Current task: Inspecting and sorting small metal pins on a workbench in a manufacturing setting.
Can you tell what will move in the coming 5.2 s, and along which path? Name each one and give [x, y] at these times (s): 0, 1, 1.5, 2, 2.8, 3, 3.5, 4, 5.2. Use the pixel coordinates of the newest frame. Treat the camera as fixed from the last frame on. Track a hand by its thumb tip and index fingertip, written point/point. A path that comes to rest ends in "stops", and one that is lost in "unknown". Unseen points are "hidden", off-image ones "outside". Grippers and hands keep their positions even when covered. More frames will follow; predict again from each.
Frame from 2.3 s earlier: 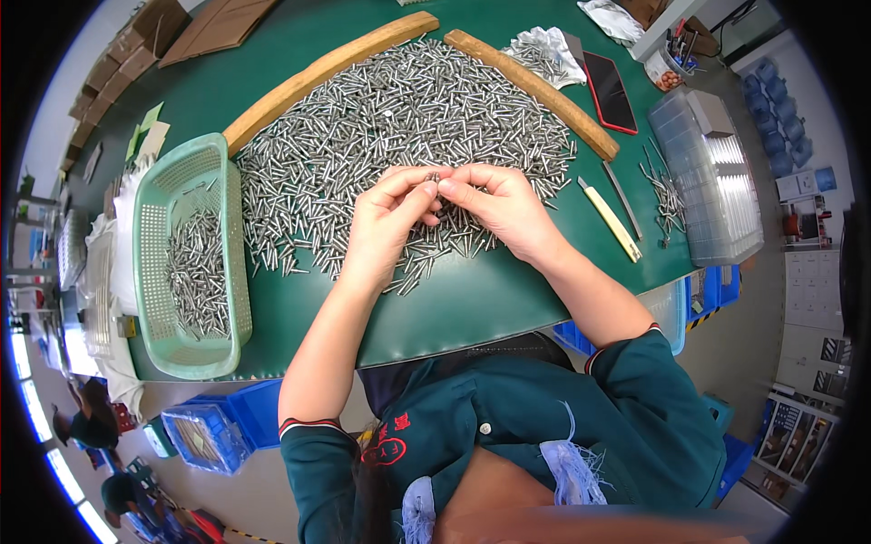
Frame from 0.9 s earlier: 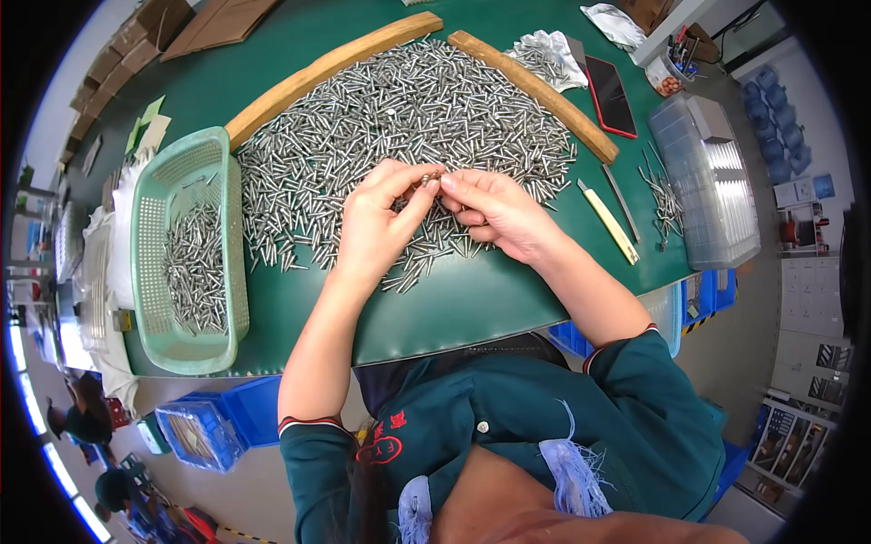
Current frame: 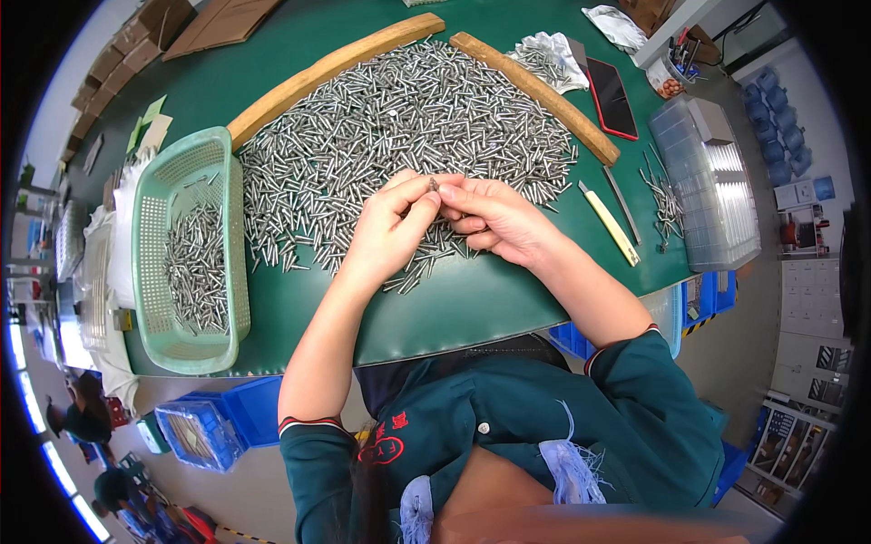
handful of small metal pins: hidden [491, 186] [501, 186] [460, 201] [459, 200] [458, 198] [476, 187] [499, 190] [461, 201]
small metal pin: [434, 184] [485, 169] hidden hidden hidden hidden hidden hidden hidden
left hand: [432, 197]/[452, 179] [429, 192]/[415, 162] [430, 201]/[424, 186] [435, 189]/[440, 166] [439, 185]/[449, 161] [441, 186]/[449, 158] [444, 198]/[450, 162] [428, 228]/[420, 187] [444, 193]/[449, 163]
right hand: [445, 186]/[431, 197] [487, 156]/[470, 166] [492, 140]/[469, 147] [455, 171]/[450, 183] [459, 170]/[447, 181] [459, 171]/[449, 183] [454, 177]/[448, 186] [485, 147]/[476, 171] [454, 172]/[450, 187]

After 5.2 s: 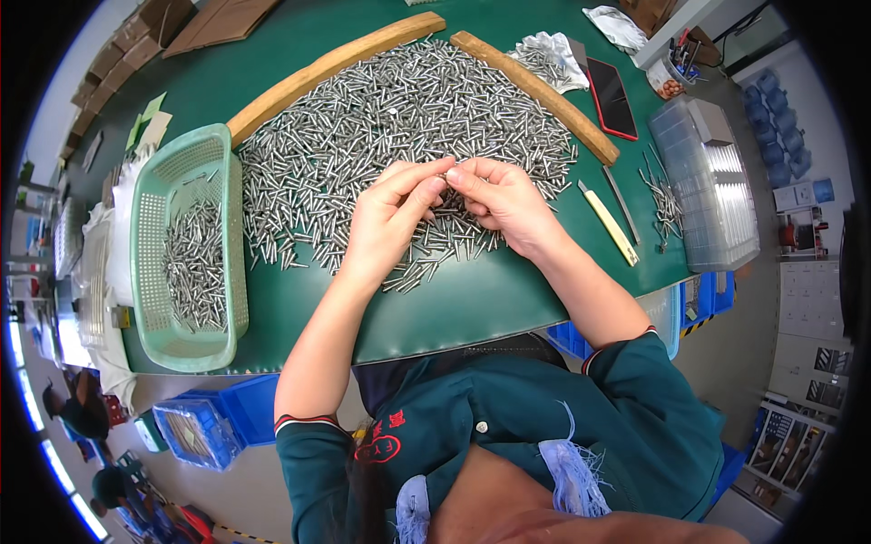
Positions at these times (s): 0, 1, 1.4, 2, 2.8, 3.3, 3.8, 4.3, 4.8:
handful of small metal pins: [460, 200] hidden hidden [478, 221] [511, 182] [516, 180] [609, 194] [668, 208] [611, 194]
small metal pin: [442, 177] [440, 175] [445, 182] [455, 178] [489, 126] hidden hidden hidden hidden
left hand: [444, 191]/[449, 162] [436, 182]/[439, 171] [453, 201]/[451, 170] [456, 203]/[449, 162] [400, 202]/[397, 194] [416, 218]/[409, 215] [430, 176]/[437, 177] [441, 189]/[445, 176] [436, 185]/[433, 177]
right hand: [454, 171]/[449, 186] [451, 180]/[445, 186] [454, 171]/[442, 191] [462, 166]/[449, 181] [503, 133]/[495, 133] [514, 125]/[492, 137] [445, 181]/[435, 194] [679, 174]/[673, 164] [610, 143]/[589, 134]

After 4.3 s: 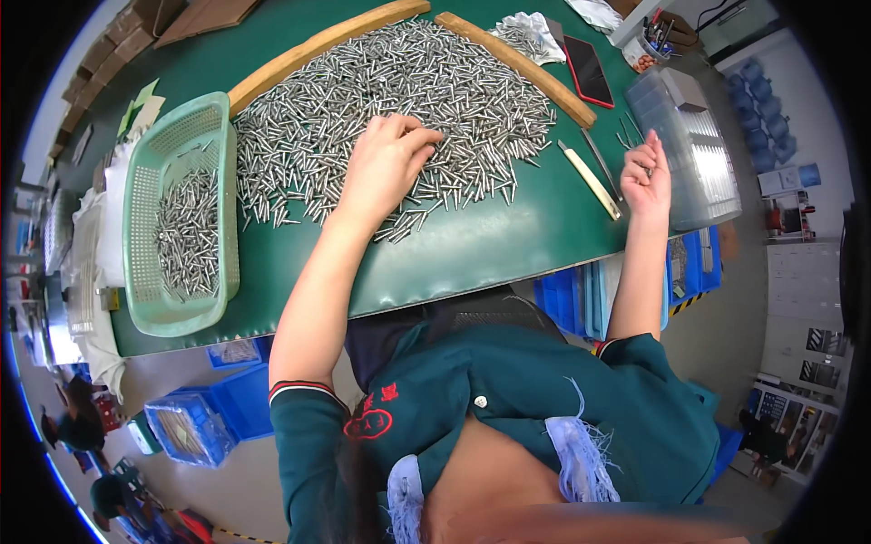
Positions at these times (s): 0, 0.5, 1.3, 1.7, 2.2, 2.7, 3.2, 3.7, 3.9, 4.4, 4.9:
handful of small metal pins: [648, 171] [590, 151] [563, 64] [542, 17] [187, 207] hidden hidden hidden hidden hidden hidden
small metal pin: hidden hidden hidden hidden hidden hidden hidden [422, 144] [426, 136] [406, 120] [419, 118]
left hand: [429, 149]/[432, 138] [424, 148]/[421, 141] [437, 148]/[428, 102] [428, 146]/[422, 116] [407, 118]/[398, 94] [435, 170]/[407, 130] [397, 154]/[391, 133] [409, 148]/[409, 136] [417, 143]/[417, 130] [399, 121]/[409, 118] [410, 126]/[418, 123]
right hand: [656, 138]/[649, 129] [586, 103]/[566, 96] [464, 94]/[464, 100] outside [147, 81]/[162, 110] [488, 156]/[485, 110] [419, 147]/[417, 134] [439, 158]/[437, 144] [437, 153]/[437, 142] [440, 145]/[438, 141] [444, 131]/[434, 117]

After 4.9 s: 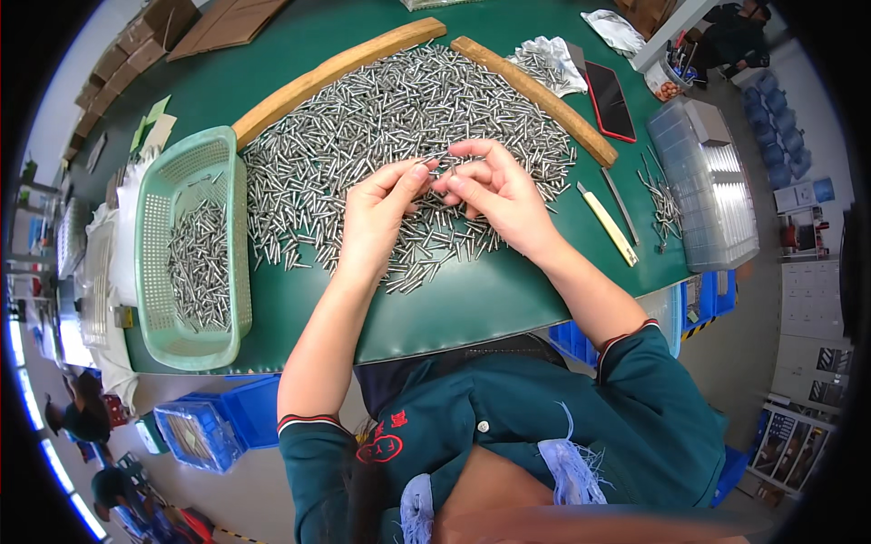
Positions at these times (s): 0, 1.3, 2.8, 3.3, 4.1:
small metal pin: [431, 160] [447, 179] [477, 176] hidden hidden
small metal pin: hidden hidden [424, 172] [420, 155] [443, 177]
left hand: [421, 169]/[430, 163] [439, 189]/[450, 188] [422, 183]/[421, 170] [417, 176]/[421, 152] [438, 185]/[442, 176]
right hand: [457, 177]/[447, 159] [460, 182]/[454, 173] [485, 152]/[470, 156] [458, 172]/[458, 187] [462, 174]/[446, 174]

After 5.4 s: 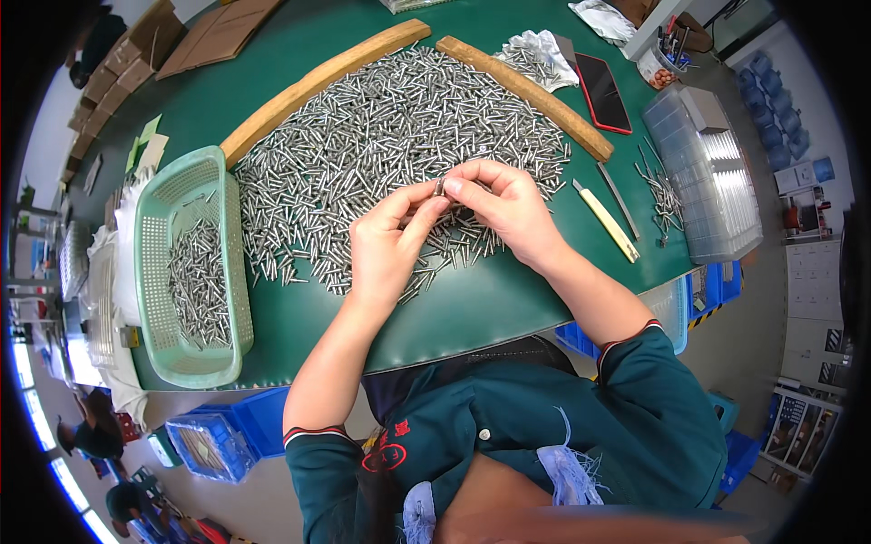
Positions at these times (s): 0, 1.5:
left hand: [440, 203]/[435, 184] [378, 173]/[378, 161]
right hand: [454, 184]/[444, 187] [442, 165]/[439, 155]

